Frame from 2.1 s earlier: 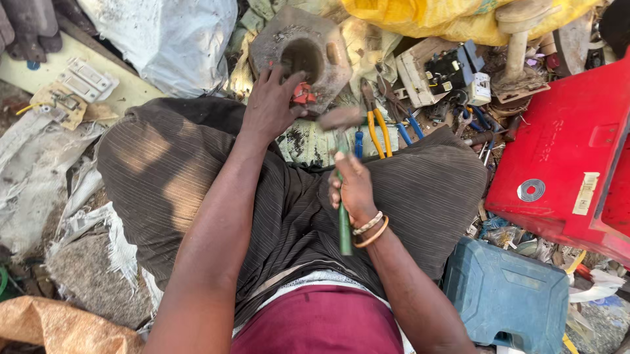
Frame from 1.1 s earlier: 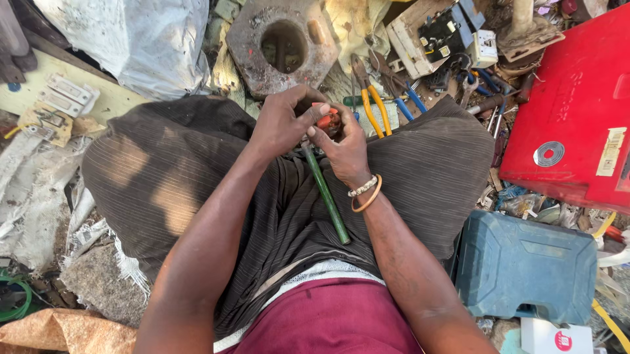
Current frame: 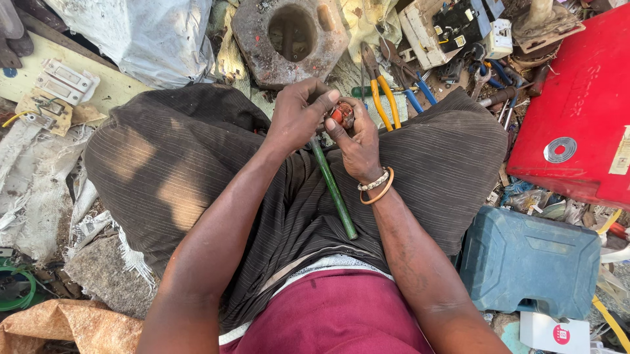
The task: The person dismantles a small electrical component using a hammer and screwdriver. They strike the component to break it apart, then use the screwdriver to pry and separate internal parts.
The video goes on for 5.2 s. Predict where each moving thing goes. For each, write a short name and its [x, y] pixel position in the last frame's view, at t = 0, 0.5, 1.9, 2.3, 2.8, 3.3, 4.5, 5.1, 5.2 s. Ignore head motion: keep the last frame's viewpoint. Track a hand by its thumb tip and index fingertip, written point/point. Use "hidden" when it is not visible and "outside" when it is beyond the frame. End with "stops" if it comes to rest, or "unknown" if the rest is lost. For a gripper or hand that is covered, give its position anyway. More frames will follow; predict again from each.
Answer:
red plastic component with copper coil: [341, 115] [336, 117] [352, 119] [356, 121] [354, 117] [329, 115] [349, 122] stops
small red plastic fragment: hidden hidden [298, 109] [342, 114] [134, 104] hidden hidden hidden hidden
left hand: [335, 97]/[331, 103] [336, 97]/[323, 99] [313, 81]/[312, 101] [339, 128]/[338, 109] [105, 103]/[118, 96] unknown
right hand: [328, 121]/[333, 103] [318, 127]/[340, 98] [374, 110]/[353, 94] [374, 108]/[347, 97] [365, 108]/[347, 91] [347, 118]/[340, 100] [329, 132]/[337, 105] [331, 128]/[345, 104] [334, 127]/[353, 102]

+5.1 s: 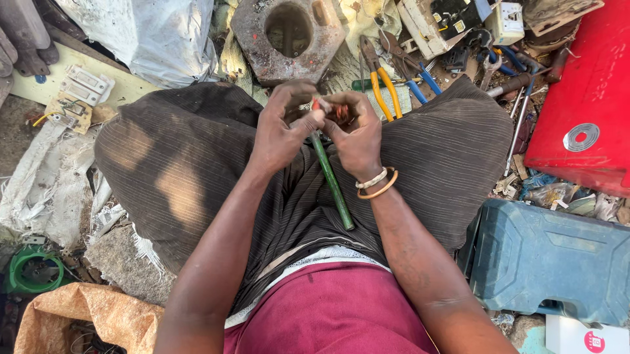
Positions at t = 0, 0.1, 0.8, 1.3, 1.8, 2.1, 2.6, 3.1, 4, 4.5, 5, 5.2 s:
red plastic component with copper coil: [336, 112] [336, 111] [326, 111] [319, 107] [311, 112] [326, 119] [321, 111] [330, 110] [324, 112] [319, 112] [327, 134] [331, 138]
left hand: [320, 113]/[314, 96] [322, 118]/[312, 96] [320, 117]/[322, 97] [310, 103]/[308, 97] [300, 97]/[297, 90] [308, 111]/[310, 93] [303, 99]/[308, 97] [317, 112]/[310, 106] [321, 113]/[308, 92] [317, 108]/[315, 89] [313, 109]/[317, 105] [300, 99]/[304, 98]
right hand: [318, 121]/[330, 96] [319, 120]/[337, 93] [339, 110]/[325, 98] [319, 121]/[316, 104] [320, 123]/[311, 136] [334, 114]/[321, 135] [318, 122]/[315, 99] [318, 120]/[332, 96] [318, 119]/[320, 100] [329, 115]/[321, 103] [325, 117]/[325, 117] [325, 119]/[320, 124]

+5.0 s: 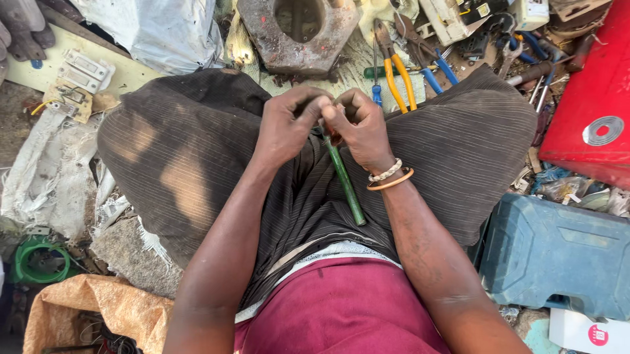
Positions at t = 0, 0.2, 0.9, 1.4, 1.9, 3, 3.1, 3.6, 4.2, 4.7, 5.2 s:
red plastic component with copper coil: [333, 126] [336, 130] [337, 114] [347, 115] [349, 103] [344, 116] [349, 119] [345, 105] [331, 90] [264, 43] [260, 39]
left hand: [318, 100]/[322, 96] [305, 89]/[309, 89] outside [190, 54]/[190, 49] [192, 65]/[189, 68] [284, 122]/[278, 95] [332, 128]/[326, 90] [327, 115]/[333, 75] [332, 97]/[331, 79] [264, 50]/[259, 46] [250, 48]/[250, 37]
right hand: [330, 108]/[330, 109] [331, 111]/[325, 115] [346, 99]/[328, 84] [358, 101]/[341, 82] [369, 87]/[344, 75] [356, 101]/[341, 89] [360, 101]/[347, 94] [354, 105]/[336, 96] [347, 102]/[337, 85] [317, 156]/[336, 145] [318, 140]/[320, 120]

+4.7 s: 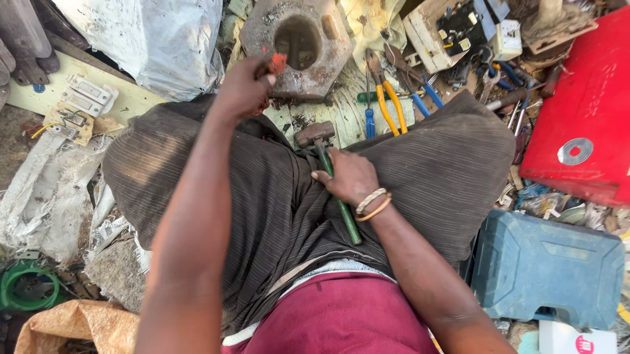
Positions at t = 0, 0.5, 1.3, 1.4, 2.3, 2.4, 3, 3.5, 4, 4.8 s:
green-handled hammer: [333, 181] [339, 178] [369, 75] [401, 39] [323, 108] [322, 80] [345, 68] [337, 79] [321, 86] [331, 94]
left hand: [276, 73]/[271, 69] [261, 70]/[262, 60] [261, 77]/[246, 58] [257, 78]/[248, 63] [267, 81]/[254, 66] [265, 85]/[258, 74] [269, 84]/[245, 57] [267, 82]/[232, 40] [268, 86]/[236, 47] [264, 79]/[234, 40]
right hand: [318, 174]/[336, 165] [321, 159]/[323, 141] [361, 85]/[372, 55] [379, 74]/[394, 41] [314, 111]/[319, 87] [323, 94]/[329, 64] [351, 99]/[358, 68] [340, 80]/[334, 85] [324, 83]/[327, 94] [321, 104]/[319, 100]

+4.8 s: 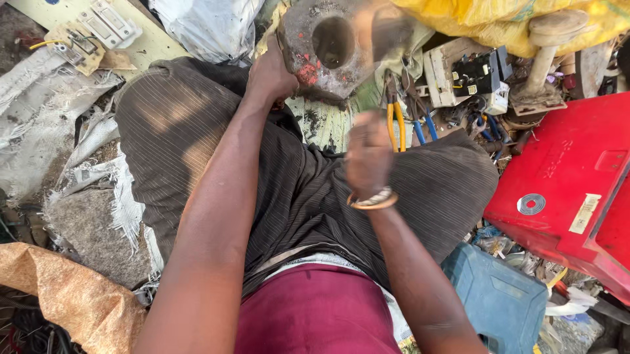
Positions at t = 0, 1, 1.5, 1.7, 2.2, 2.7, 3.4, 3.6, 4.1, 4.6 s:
green-handled hammer: [373, 110] [332, 177] [339, 191] [339, 191] [339, 191] [339, 191] [339, 191] [339, 191] [339, 191] [344, 163]
red plastic component with copper coil: [306, 75] [311, 66] [373, 104] [374, 108] [363, 123] [370, 111] [360, 117] [354, 111] [341, 99] [314, 66]
left hand: [286, 79]/[268, 35] [299, 71]/[307, 58] [360, 108]/[360, 108] [360, 108]/[362, 95] [372, 106]/[368, 98] [366, 93]/[361, 96] [368, 93]/[365, 101] [370, 98]/[363, 103] [341, 76]/[341, 81] [307, 72]/[310, 63]
right hand: [357, 117]/[351, 112] [328, 172]/[324, 175] [373, 121]/[392, 95] [374, 118]/[385, 102] [383, 115]/[384, 106] [383, 113]/[382, 104] [386, 112]/[373, 115] [372, 117]/[365, 118] [354, 125]/[356, 121] [333, 147]/[329, 147]

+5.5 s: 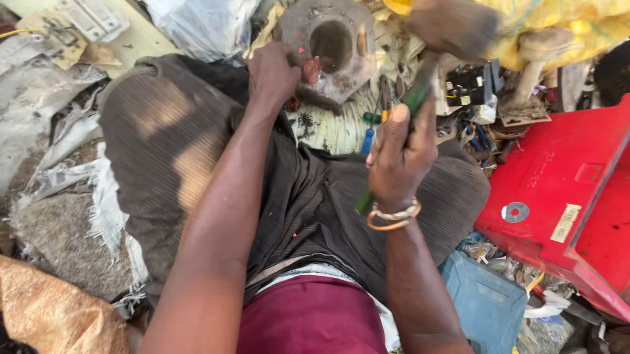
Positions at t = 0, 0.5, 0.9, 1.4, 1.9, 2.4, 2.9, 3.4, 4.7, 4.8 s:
green-handled hammer: [408, 108] [402, 121] [403, 108] [402, 105] [388, 93] [370, 103] [342, 117] [328, 174] [332, 206] [332, 206]
red plastic component with copper coil: [309, 71] [311, 75] [313, 69] [308, 70] [308, 76] [310, 76] [305, 76] [318, 81] [335, 134] [352, 148]
left hand: [293, 71]/[299, 64] [295, 77]/[299, 70] [295, 71]/[298, 65] [292, 69]/[298, 64] [296, 72]/[297, 66] [297, 69]/[295, 65] [295, 73]/[290, 66] [308, 65]/[309, 62] [332, 111]/[343, 91] [357, 147]/[360, 96]
right hand: [386, 124]/[393, 106] [381, 127]/[395, 103] [381, 125]/[400, 100] [379, 117]/[386, 94] [372, 106]/[376, 81] [353, 106]/[360, 91] [343, 107]/[348, 112] [323, 159]/[318, 156] [344, 171]/[369, 129] [372, 160]/[380, 126]

